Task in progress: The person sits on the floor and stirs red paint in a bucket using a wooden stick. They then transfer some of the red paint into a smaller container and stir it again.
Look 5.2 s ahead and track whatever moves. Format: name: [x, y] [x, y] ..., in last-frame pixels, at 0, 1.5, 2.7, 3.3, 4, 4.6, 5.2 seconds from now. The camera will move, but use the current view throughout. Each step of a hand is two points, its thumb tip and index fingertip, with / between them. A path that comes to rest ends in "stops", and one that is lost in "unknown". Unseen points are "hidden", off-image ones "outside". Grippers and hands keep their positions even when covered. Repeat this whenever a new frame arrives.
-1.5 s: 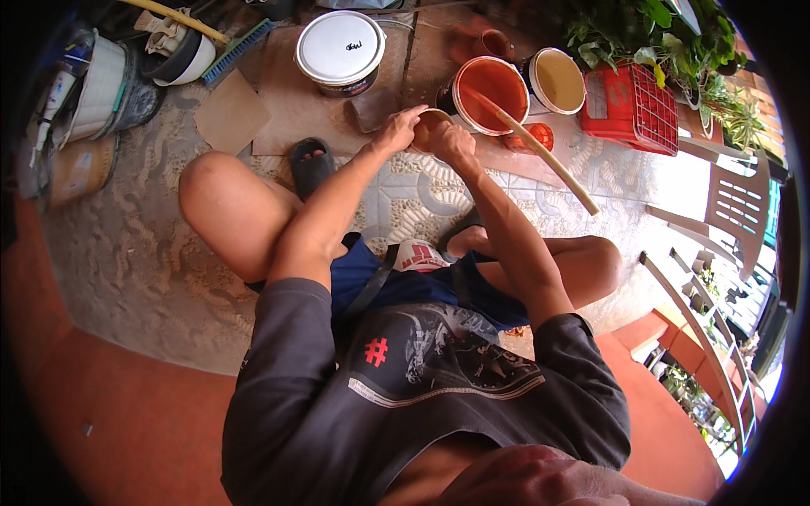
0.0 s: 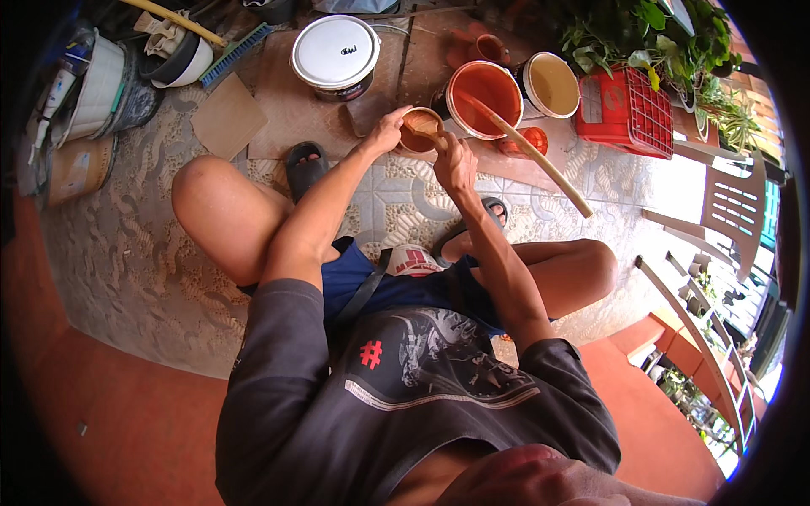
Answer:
right hand: [441, 147]/[443, 132] [440, 142]/[444, 143] [437, 129]/[438, 123] [415, 141]/[418, 143] [446, 130]/[445, 150] [452, 136]/[438, 148] [442, 141]/[448, 140]

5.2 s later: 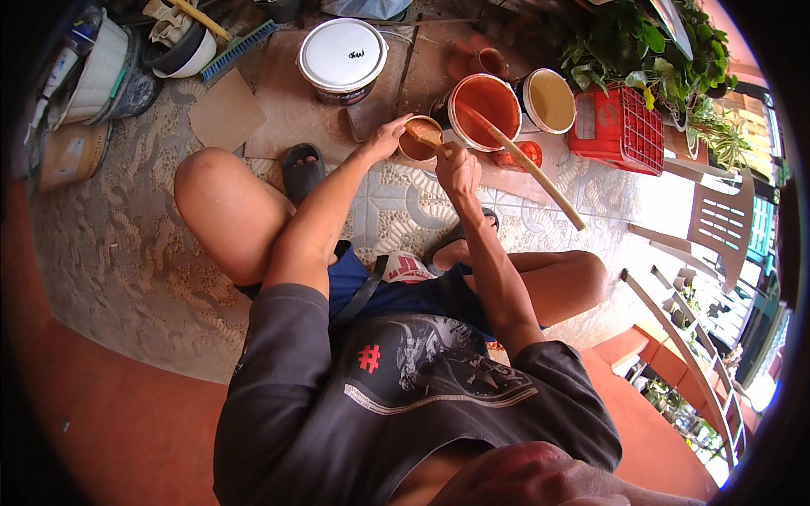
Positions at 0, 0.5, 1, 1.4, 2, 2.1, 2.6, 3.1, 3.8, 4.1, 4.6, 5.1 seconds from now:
right hand: [437, 149]/[443, 149] [435, 149]/[439, 151] [438, 149]/[429, 153] [437, 149]/[428, 152] [438, 152]/[425, 147] [441, 153]/[428, 148] [426, 157]/[424, 162] [429, 152]/[422, 154] [432, 156]/[424, 162] [440, 145]/[431, 152] [439, 152]/[437, 158] [430, 130]/[438, 131]

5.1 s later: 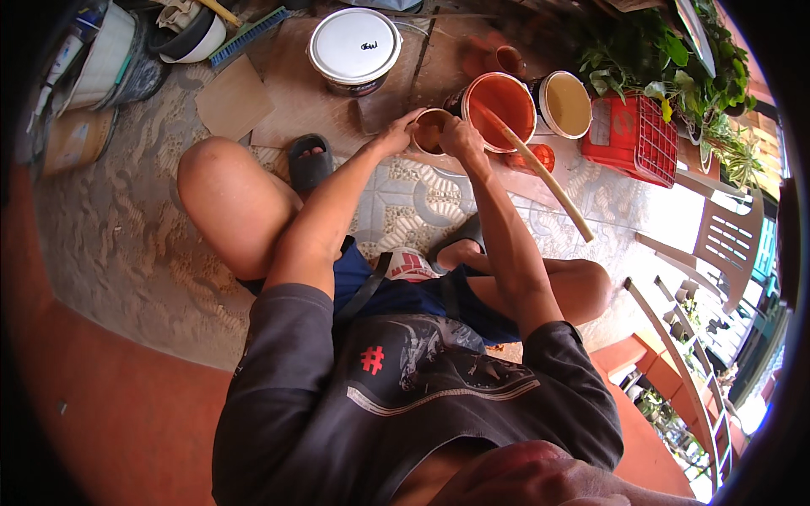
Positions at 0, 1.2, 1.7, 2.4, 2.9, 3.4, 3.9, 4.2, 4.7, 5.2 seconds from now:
wooden-handled paintbrush: [442, 132] [444, 140] [445, 141] [446, 146] [445, 146] [447, 149] [446, 134] [442, 141] [444, 151] [443, 149]
right hand: [443, 126]/[451, 128] [446, 140]/[445, 144] [452, 143]/[450, 148] [450, 143]/[440, 155] [453, 147]/[440, 147] [442, 154]/[445, 160] [447, 135]/[460, 132] [439, 150]/[451, 135] [440, 163]/[453, 146] [444, 166]/[450, 151]

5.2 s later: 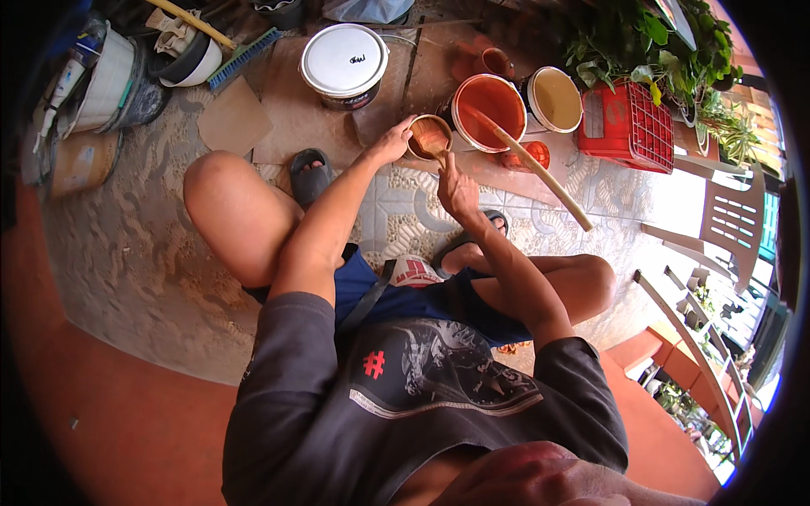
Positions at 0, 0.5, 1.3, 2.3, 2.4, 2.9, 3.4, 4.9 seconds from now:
wooden-handled paintbrush: [439, 154] [443, 146] [437, 152] [435, 159] [439, 148] [434, 139] [435, 135] [444, 142]
right hand: [442, 171]/[447, 156] [442, 152]/[450, 147] [444, 152]/[434, 156] [440, 160]/[431, 167] [442, 150]/[445, 157] [433, 131]/[445, 132] [439, 132]/[444, 134] [442, 143]/[450, 153]

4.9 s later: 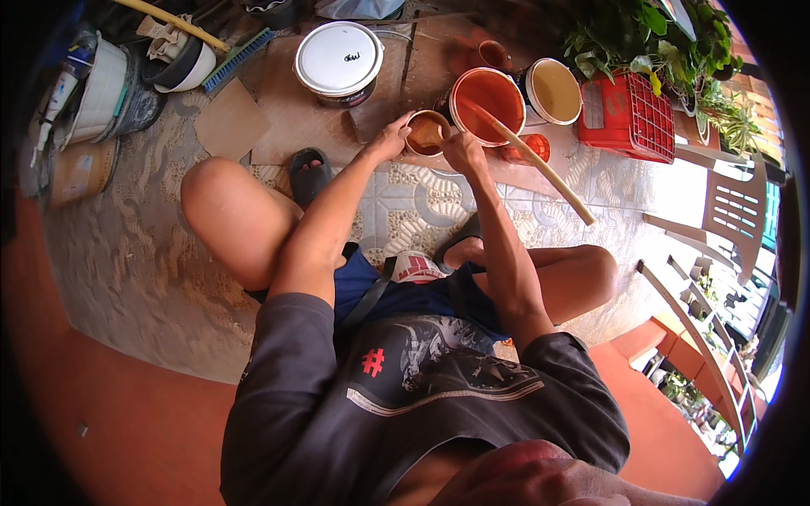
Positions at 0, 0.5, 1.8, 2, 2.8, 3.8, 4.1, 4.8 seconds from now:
right hand: [439, 137]/[448, 147] [443, 143]/[436, 147] [436, 152]/[429, 162] [442, 146]/[430, 156] [435, 154]/[429, 159] [439, 151]/[432, 158] [433, 152]/[443, 159] [444, 141]/[432, 144]

